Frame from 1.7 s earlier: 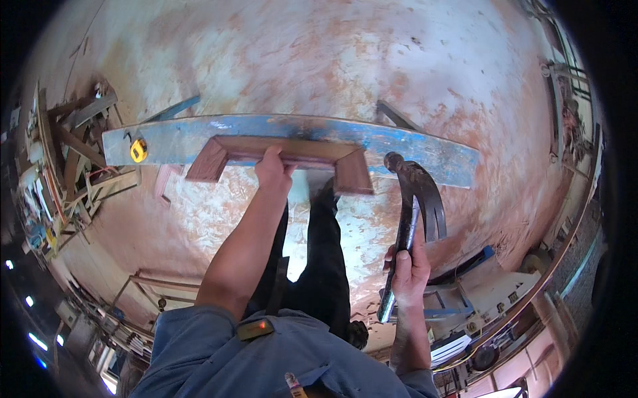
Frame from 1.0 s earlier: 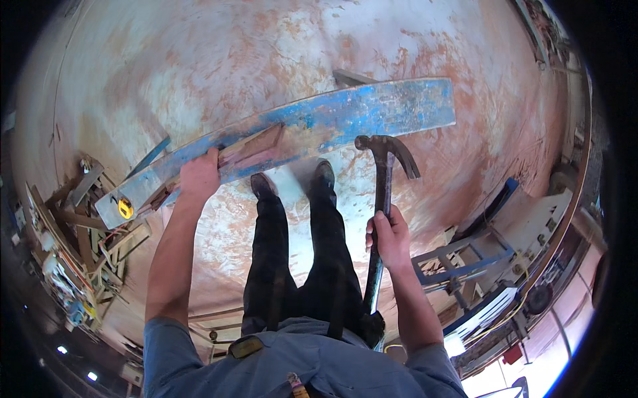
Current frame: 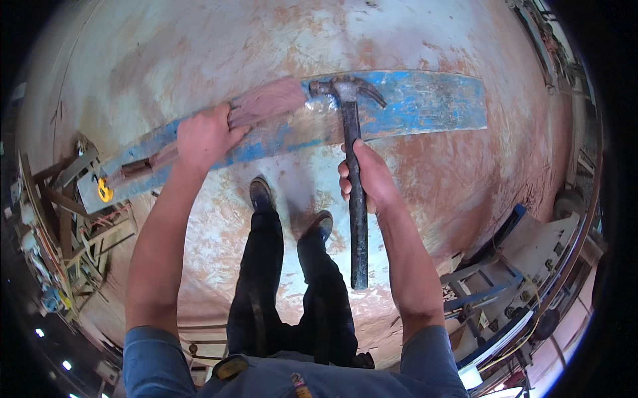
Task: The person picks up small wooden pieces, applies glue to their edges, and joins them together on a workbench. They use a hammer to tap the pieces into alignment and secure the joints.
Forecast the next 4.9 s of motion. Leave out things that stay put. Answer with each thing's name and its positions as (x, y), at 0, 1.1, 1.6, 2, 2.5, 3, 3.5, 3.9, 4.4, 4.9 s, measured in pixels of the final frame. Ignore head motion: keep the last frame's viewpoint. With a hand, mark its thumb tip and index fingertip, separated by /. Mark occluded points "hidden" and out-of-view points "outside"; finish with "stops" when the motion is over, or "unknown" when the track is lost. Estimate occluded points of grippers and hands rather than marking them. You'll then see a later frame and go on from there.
claw hammer with dark handle: (354, 159) (358, 156) (371, 159) (372, 162) (424, 166) (405, 157) (362, 167) (367, 165) (378, 176) (398, 166)
left hand: (243, 128)/(224, 118) (249, 125)/(222, 113) (249, 127)/(224, 114) (250, 128)/(224, 115) (250, 125)/(226, 114) (250, 125)/(227, 114) (253, 126)/(229, 113) (252, 124)/(229, 112) (254, 127)/(231, 114) (254, 125)/(234, 108)
right hand: (359, 137)/(345, 149) (362, 139)/(351, 148) (374, 133)/(362, 146) (373, 136)/(360, 149) (407, 179)/(412, 169) (390, 156)/(397, 158) (371, 141)/(355, 154) (372, 143)/(360, 153) (369, 184)/(387, 179) (391, 169)/(390, 167)

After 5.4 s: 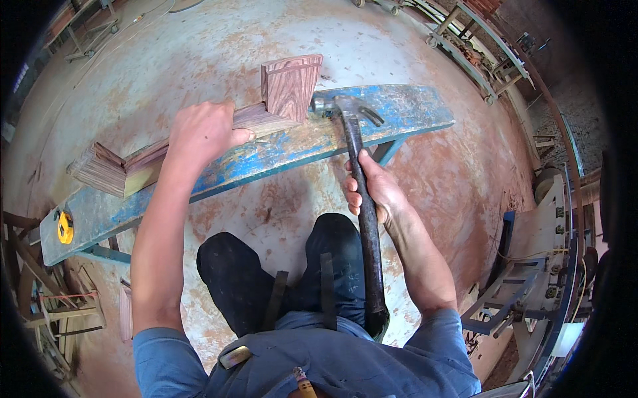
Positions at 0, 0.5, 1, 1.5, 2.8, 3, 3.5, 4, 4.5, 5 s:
claw hammer with dark handle: (361, 184) (367, 177) (382, 169) (394, 78) (144, 80) (96, 112) (90, 115) (180, 107) (446, 161) (428, 143)
U-shaped mitered wooden frame: (204, 137) (204, 138) (201, 142) (198, 142) (197, 139) (201, 137) (203, 137) (199, 138) (199, 138) (210, 162)
left hand: (245, 136)/(222, 122) (247, 137)/(220, 125) (248, 138)/(222, 127) (247, 138)/(224, 124) (250, 138)/(235, 127) (254, 128)/(244, 114) (253, 126)/(250, 105) (256, 131)/(242, 122) (248, 138)/(229, 128) (238, 170)/(240, 138)
right hand: (365, 151)/(351, 167) (369, 145)/(356, 163) (381, 143)/(373, 159) (382, 73)/(397, 88) (124, 96)/(145, 77) (83, 130)/(95, 101) (75, 139)/(90, 115) (170, 116)/(194, 117) (443, 141)/(438, 154) (416, 136)/(424, 128)

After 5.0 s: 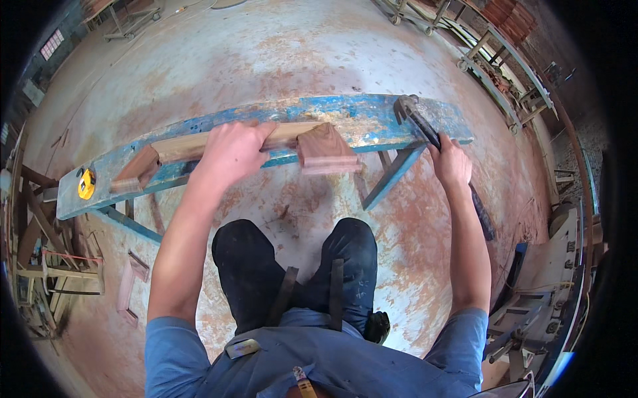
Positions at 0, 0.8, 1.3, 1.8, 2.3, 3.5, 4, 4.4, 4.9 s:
claw hammer with dark handle: (444, 154) (433, 145) (433, 144) (431, 146) (431, 145) (431, 149) (383, 212) (374, 215) (382, 214)
U-shaped mitered wooden frame: (237, 142) (245, 153) (246, 151) (243, 152) stops
left hand: (262, 154)/(268, 125) (261, 167)/(266, 124) (255, 165)/(263, 124) (258, 164)/(263, 127) (262, 165)/(264, 125) stops
right hand: (433, 146)/(441, 140) (422, 137)/(427, 128) (421, 136)/(427, 129) (419, 136)/(426, 130) (420, 135)/(426, 132) (422, 141)/(427, 139) (391, 183)/(375, 189) (381, 190)/(364, 199) (390, 187)/(372, 196)

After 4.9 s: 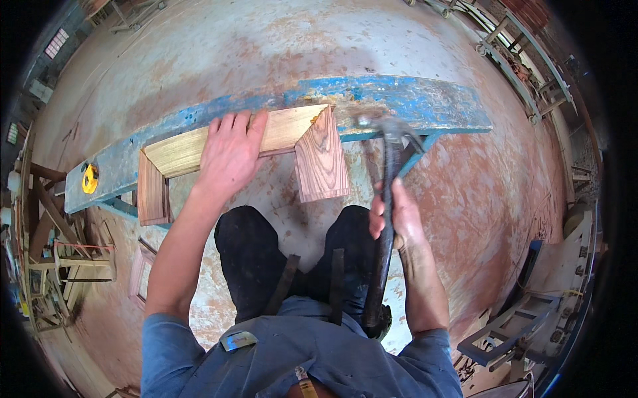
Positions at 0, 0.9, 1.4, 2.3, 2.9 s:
claw hammer with dark handle: (389, 207) (395, 203) (380, 205) (397, 190) (449, 119)
right hand: (397, 178)/(378, 186) (402, 175)/(382, 185) (389, 176)/(371, 189) (399, 170)/(388, 180) (435, 115)/(440, 105)

